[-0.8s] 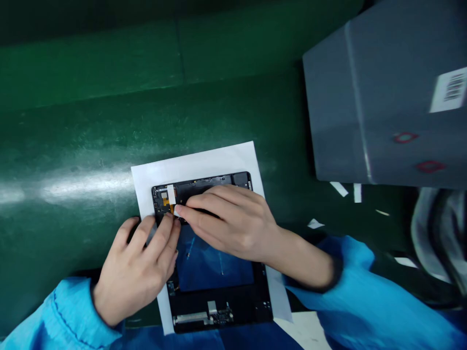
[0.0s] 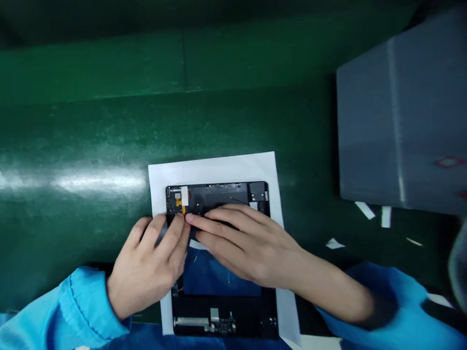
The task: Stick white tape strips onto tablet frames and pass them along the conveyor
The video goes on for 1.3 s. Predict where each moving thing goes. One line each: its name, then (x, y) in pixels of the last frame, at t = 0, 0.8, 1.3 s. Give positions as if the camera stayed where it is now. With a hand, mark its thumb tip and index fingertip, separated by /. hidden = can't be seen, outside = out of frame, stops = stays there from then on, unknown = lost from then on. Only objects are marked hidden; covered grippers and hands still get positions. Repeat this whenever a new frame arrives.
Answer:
white tape strip: (197, 245) (185, 220) (188, 221)
right hand: (208, 242)/(196, 238) (205, 217)/(189, 221) (209, 218)/(191, 220)

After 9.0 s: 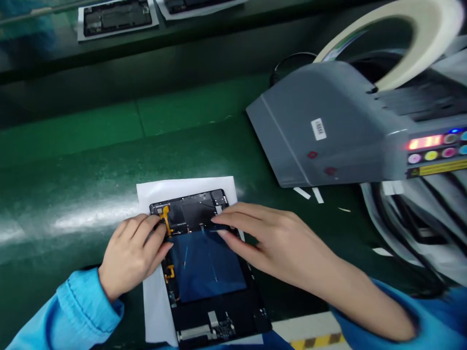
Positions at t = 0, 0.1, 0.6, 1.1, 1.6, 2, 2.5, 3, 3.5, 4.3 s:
white tape strip: (217, 230) (188, 214) (162, 205) (163, 206) (161, 208) (162, 208) (167, 206) stops
white tape strip: (393, 188) (393, 188) (393, 188) (393, 188) (393, 188) (393, 188) (393, 188) (424, 168) (304, 245) (196, 244)
left hand: (168, 243)/(164, 228) (167, 238)/(163, 217) (169, 237)/(164, 213) (169, 236)/(164, 213) (169, 236)/(165, 212) (167, 234)/(163, 211) (163, 234)/(161, 208) (156, 227)/(161, 205) (158, 226)/(163, 209) (173, 253)/(173, 239)
right hand: (223, 227)/(212, 221) (199, 213)/(191, 210) (171, 210)/(168, 206) (171, 211)/(167, 206) (173, 212)/(167, 209) (175, 214)/(170, 214) (191, 243)/(172, 228) (380, 181)/(401, 164) (303, 240)/(291, 234) (202, 246)/(188, 233)

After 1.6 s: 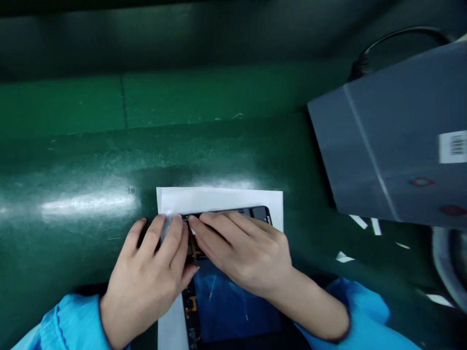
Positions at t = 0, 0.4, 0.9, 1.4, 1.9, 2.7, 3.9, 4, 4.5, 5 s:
white tape strip: outside outside outside outside (456, 338) (246, 294) (231, 300) (231, 300) (229, 297) (230, 264)
left hand: (195, 260)/(187, 225) (192, 257)/(185, 223) (184, 254)/(184, 220) (175, 244)/(183, 215) (177, 242)/(187, 221) (198, 284)/(198, 263) (200, 287)/(201, 265) (200, 287)/(200, 264) (201, 290)/(202, 259) (200, 290)/(202, 260)
right hand: (201, 227)/(191, 221) (205, 233)/(194, 228) (225, 274)/(199, 249) outside (406, 301)/(392, 290) (244, 284)/(218, 257) (240, 283)/(208, 257) (240, 282)/(206, 255) (236, 276)/(202, 249) (235, 255)/(216, 245)

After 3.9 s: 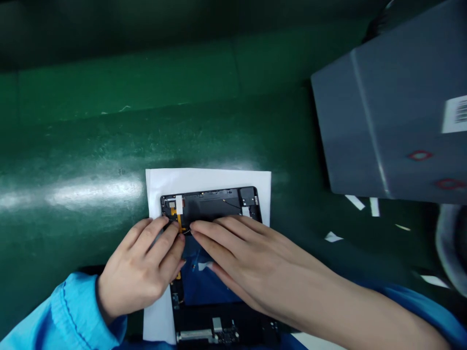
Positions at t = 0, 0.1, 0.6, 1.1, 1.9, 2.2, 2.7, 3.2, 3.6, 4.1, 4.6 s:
white tape strip: (204, 265) (204, 265) (203, 263) (204, 235) (181, 230) (183, 231) (183, 231) (187, 228) (182, 225) hidden hidden
left hand: (181, 257)/(184, 239) (181, 258)/(184, 238) (182, 260)/(186, 234) (183, 260)/(186, 236) (181, 259)/(186, 236) (181, 260)/(187, 236) (183, 259)/(187, 233) (188, 258)/(182, 228) (156, 244)/(149, 229) unknown
right hand: (217, 253)/(191, 233) (217, 252)/(190, 231) (213, 248)/(186, 226) (211, 229)/(196, 221) (197, 229)/(187, 231) (200, 231)/(188, 232) (202, 232)/(190, 230) (213, 231)/(190, 227) (335, 285)/(325, 275) unknown

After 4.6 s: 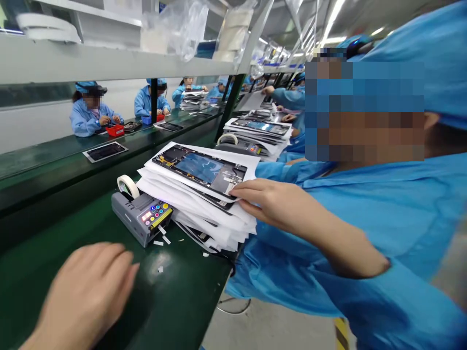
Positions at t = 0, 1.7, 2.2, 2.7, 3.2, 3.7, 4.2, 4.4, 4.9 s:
black tablet frame on white sheet: (199, 168) (180, 221) (133, 312) outside outside stops
white tape strip: (162, 229) (162, 229) (162, 229) (139, 300) (46, 346) (40, 345) (38, 348) stops
left hand: (149, 260)/(147, 256) (178, 246)/(189, 218) unknown

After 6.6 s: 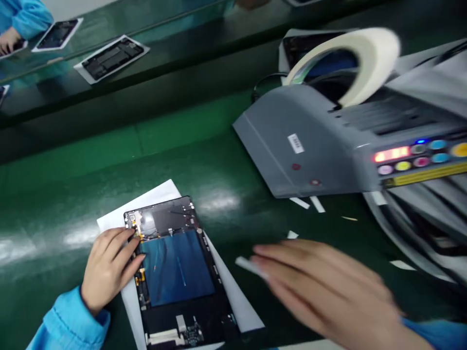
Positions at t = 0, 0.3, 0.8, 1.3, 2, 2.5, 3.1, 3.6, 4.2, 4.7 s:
white tape strip: (250, 266) (157, 274) (150, 262) (153, 264) (161, 260) (161, 256) (153, 248) (157, 269) (145, 238) (147, 237)
left hand: (140, 252)/(140, 239) (145, 258)/(145, 243) (148, 263)/(149, 243) (146, 262)/(146, 245) (147, 264)/(150, 244) stops
right hand: (274, 268)/(259, 269) (157, 263)/(151, 244) (152, 252)/(148, 237) (158, 256)/(153, 242) (164, 251)/(160, 240) (165, 250)/(161, 239) (158, 242)/(151, 228) (160, 260)/(151, 248) (154, 235)/(148, 237) (158, 234)/(152, 239)

